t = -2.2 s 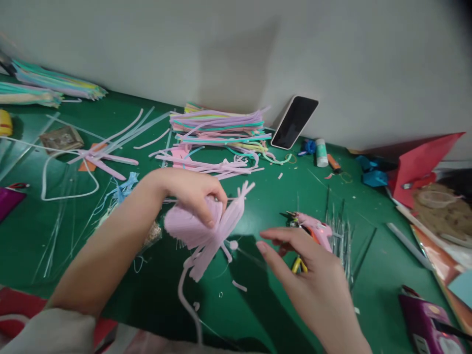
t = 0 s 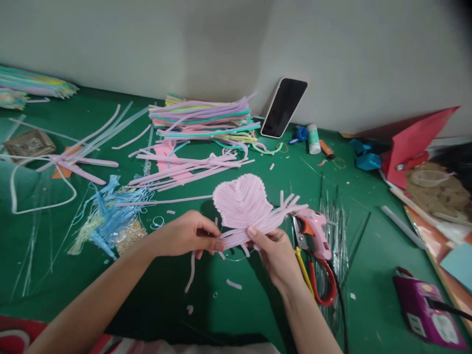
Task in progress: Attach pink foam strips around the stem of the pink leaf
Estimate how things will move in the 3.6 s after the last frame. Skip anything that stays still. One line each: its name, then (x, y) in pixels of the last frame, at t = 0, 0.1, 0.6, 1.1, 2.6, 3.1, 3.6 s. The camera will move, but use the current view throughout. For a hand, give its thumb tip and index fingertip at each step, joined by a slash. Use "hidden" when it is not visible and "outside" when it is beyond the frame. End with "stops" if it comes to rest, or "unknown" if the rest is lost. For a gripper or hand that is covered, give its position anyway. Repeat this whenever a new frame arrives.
pink leaf with attached pink strips: (243, 213) (243, 214) (247, 213) (246, 212) (258, 217) (256, 215) (239, 220)
left hand: (227, 250)/(220, 256) (227, 250)/(219, 256) (222, 234)/(219, 241) (231, 234)/(232, 229) (155, 224)/(168, 225) (169, 233)/(176, 224) (225, 246)/(221, 258)
right hand: (247, 229)/(247, 233) (247, 228)/(247, 230) (252, 227)/(253, 231) (252, 223)/(255, 231) (264, 233)/(264, 233) (262, 230)/(263, 231) (246, 236)/(247, 239)

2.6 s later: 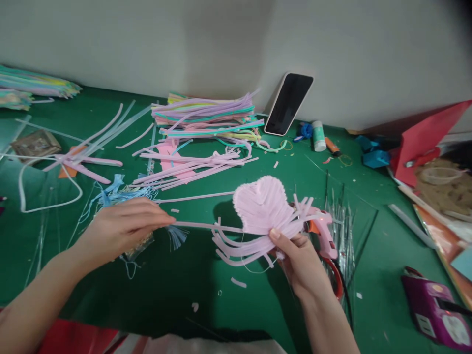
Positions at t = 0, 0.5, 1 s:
pink leaf with attached pink strips: (263, 216) (261, 214) (243, 219)
left hand: (159, 223)/(173, 224) (174, 232)/(181, 223) (229, 245)/(226, 256)
right hand: (269, 232)/(268, 232) (267, 229)/(268, 230) (251, 235)/(252, 238)

